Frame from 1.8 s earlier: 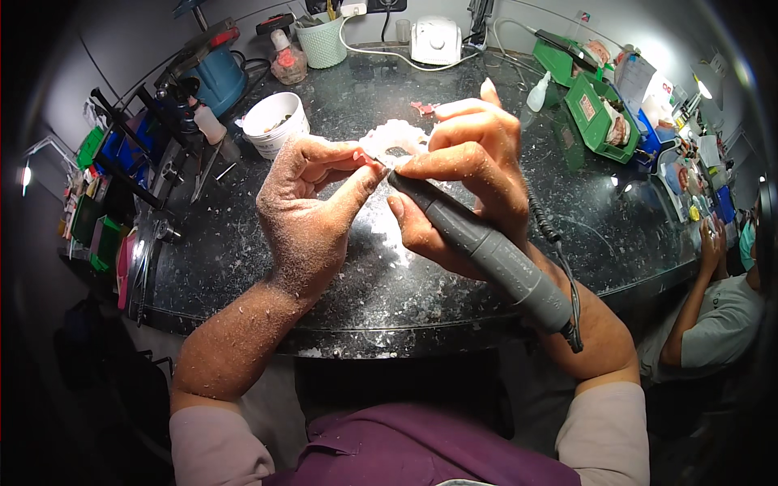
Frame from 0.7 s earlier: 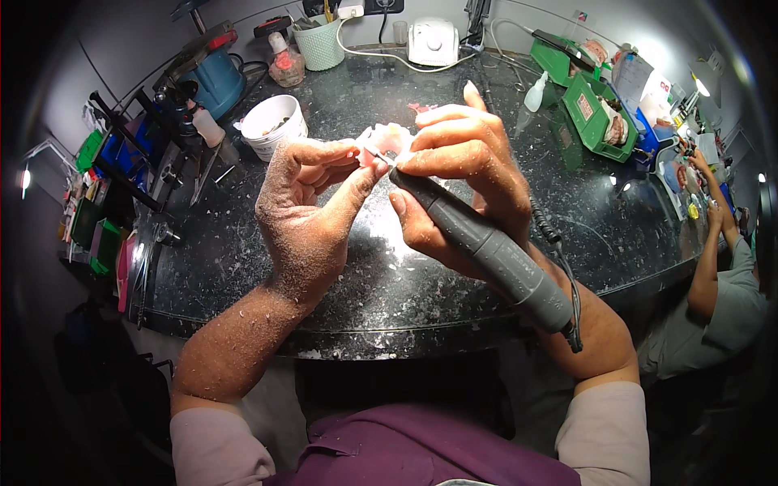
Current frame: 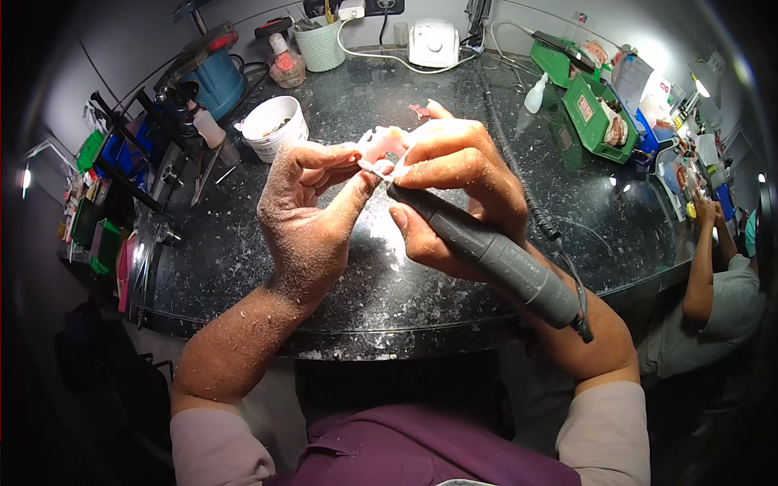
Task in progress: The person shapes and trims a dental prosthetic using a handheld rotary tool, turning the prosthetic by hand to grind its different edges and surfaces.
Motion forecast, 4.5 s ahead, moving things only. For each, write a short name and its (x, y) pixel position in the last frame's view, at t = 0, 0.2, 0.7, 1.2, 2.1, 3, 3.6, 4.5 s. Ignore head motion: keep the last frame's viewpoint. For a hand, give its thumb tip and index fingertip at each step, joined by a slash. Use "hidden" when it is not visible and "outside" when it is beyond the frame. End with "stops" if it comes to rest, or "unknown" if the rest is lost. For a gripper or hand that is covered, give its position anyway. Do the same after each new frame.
gray handheld rotary tool: (489, 253) (482, 247) (538, 212) (499, 204) (479, 238) (470, 247) (472, 245) (484, 238)
large pink arched denture: (384, 146) (385, 145) (389, 154) (370, 146) (383, 172) (381, 170) (381, 166) (383, 157)
left hand: (373, 174)/(345, 156) (375, 174)/(346, 156) (372, 166)/(346, 148) (371, 158)/(348, 127) (376, 167)/(372, 149) (373, 171)/(370, 160) (373, 171)/(369, 160) (375, 171)/(368, 154)
right hand: (406, 200)/(410, 174) (407, 198)/(413, 165) (434, 139)/(440, 112) (397, 167)/(412, 122) (398, 194)/(419, 155) (394, 201)/(405, 162) (393, 206)/(407, 164) (395, 198)/(417, 149)

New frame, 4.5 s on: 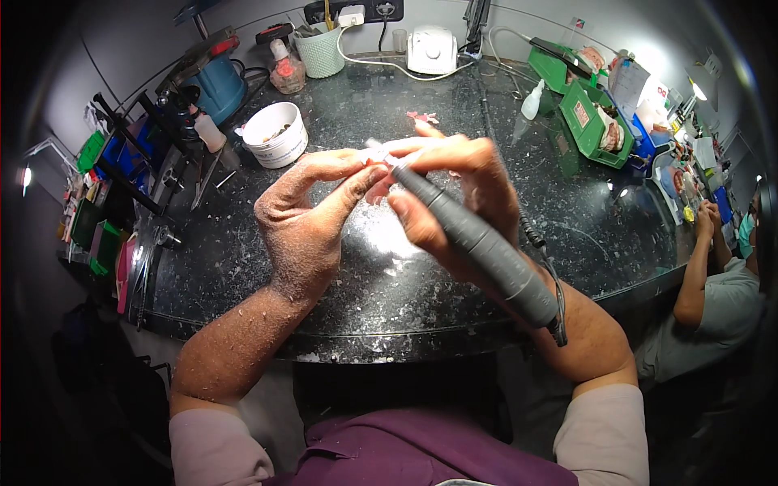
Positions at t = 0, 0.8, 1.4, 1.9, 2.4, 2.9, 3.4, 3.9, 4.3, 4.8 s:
gray handheld rotary tool: (478, 243) (476, 227) (452, 243) (479, 206) (500, 166) (496, 178) (497, 176) (480, 223) (471, 220) (466, 224)
large pink arched denture: (379, 164) (389, 154) (381, 164) (386, 156) (385, 138) (390, 135) (384, 152) (377, 153) stops
left hand: (372, 178)/(365, 161) (369, 162)/(370, 148) (367, 166)/(368, 159) (368, 146)/(374, 145) (353, 147)/(361, 145) (365, 152)/(368, 142) (358, 141)/(373, 144) (352, 140)/(367, 156) (350, 143)/(372, 150) (351, 142)/(368, 156)
right hand: (391, 204)/(412, 157) (402, 165)/(412, 138) (395, 185)/(396, 153) (404, 160)/(406, 134) (414, 146)/(419, 124) (415, 141)/(423, 116) (415, 141)/(423, 120) (422, 165)/(416, 139) (409, 175)/(416, 152) (402, 183)/(407, 159)

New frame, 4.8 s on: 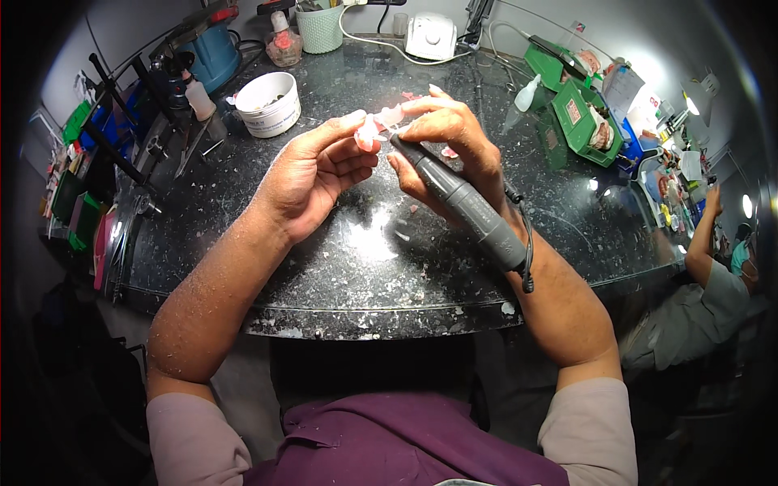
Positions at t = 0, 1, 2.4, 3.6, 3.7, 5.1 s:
gray handheld rotary tool: (461, 200) (464, 206) (458, 214) (508, 135) (508, 132) (459, 198)
large pink arched denture: (377, 125) (368, 125) (374, 129) (471, 92) stops
small pink partial denture: (450, 152) hidden hidden (435, 131) (428, 132) (385, 109)
left hand: (350, 111)/(365, 127) (345, 114)/(361, 126) (352, 107)/(382, 112) (378, 136)/(374, 114) (388, 148)/(383, 119) (370, 138)/(367, 128)
right hand: (398, 157)/(407, 131) (402, 157)/(409, 136) (383, 176)/(389, 152) (444, 134)/(448, 118) (439, 132)/(443, 119) (396, 154)/(403, 126)

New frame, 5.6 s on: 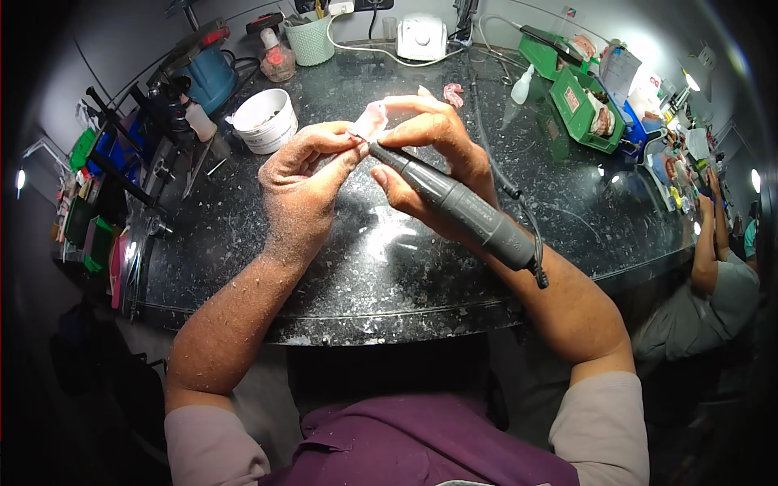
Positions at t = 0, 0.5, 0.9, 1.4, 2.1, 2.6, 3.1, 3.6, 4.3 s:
gray handheld rotary tool: (456, 204) (454, 206) (461, 207) (460, 204) (449, 213) (451, 211) (484, 189) (471, 194) (484, 167)
small pink partial denture: (371, 122) (373, 118) (372, 119) (373, 119) (371, 121) (371, 118) (372, 115) (386, 124) (390, 133)
left hand: (363, 150)/(357, 141) (363, 151)/(357, 141) (366, 152)/(356, 141) (369, 152)/(359, 141) (360, 155)/(355, 148) (360, 152)/(356, 144) (363, 150)/(355, 138) (360, 140)/(364, 127) (351, 125)/(360, 151)
right hand: (382, 173)/(387, 139) (378, 175)/(387, 138) (382, 171)/(389, 140) (383, 168)/(393, 133) (380, 178)/(385, 142) (379, 174)/(384, 139) (391, 147)/(420, 104) (394, 139)/(405, 100) (405, 120)/(412, 92)

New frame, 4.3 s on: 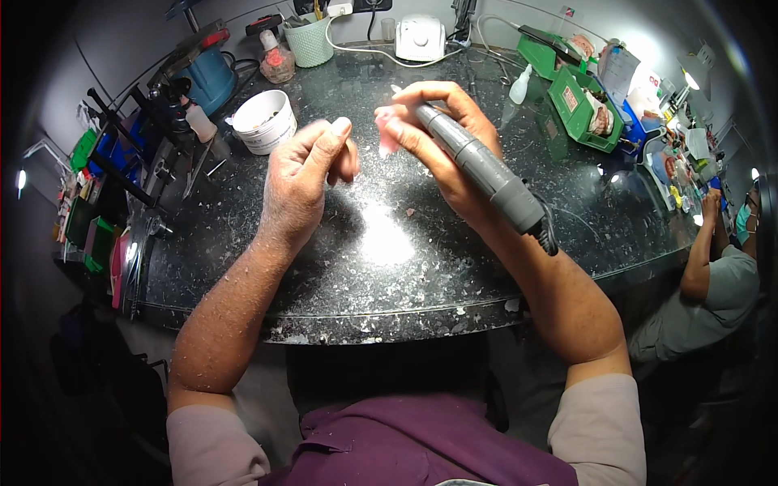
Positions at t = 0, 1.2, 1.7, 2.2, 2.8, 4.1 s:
gray handheld rotary tool: (480, 166) (449, 217) (443, 219) (456, 207) (471, 191) (481, 192)
small pink partial denture: (387, 134) (356, 134) (355, 134) (355, 132) (362, 132) (367, 136)
left hand: (348, 126)/(357, 152) (357, 146)/(341, 131) (353, 148)/(340, 129) (353, 146)/(339, 124) (355, 140)/(352, 108) (362, 147)/(357, 123)
right hand: (401, 120)/(407, 93) (374, 175)/(377, 146) (367, 185)/(374, 147) unknown

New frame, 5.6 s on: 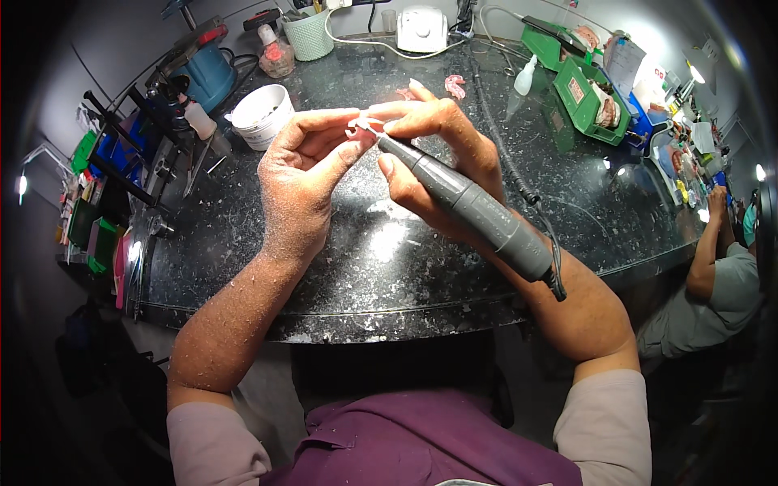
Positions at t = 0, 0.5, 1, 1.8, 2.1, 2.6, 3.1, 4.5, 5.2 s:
gray handheld rotary tool: (468, 204) (482, 204) (468, 204) (471, 206) (474, 203) (474, 201) (471, 205) (477, 200) (513, 182)
right hand: (379, 171)/(391, 131) (400, 158)/(400, 132) (387, 160)/(394, 132) (389, 164)/(396, 131) (390, 159)/(398, 128) (385, 170)/(389, 130) (388, 164)/(387, 134) (388, 164)/(396, 129) (411, 120)/(422, 91)

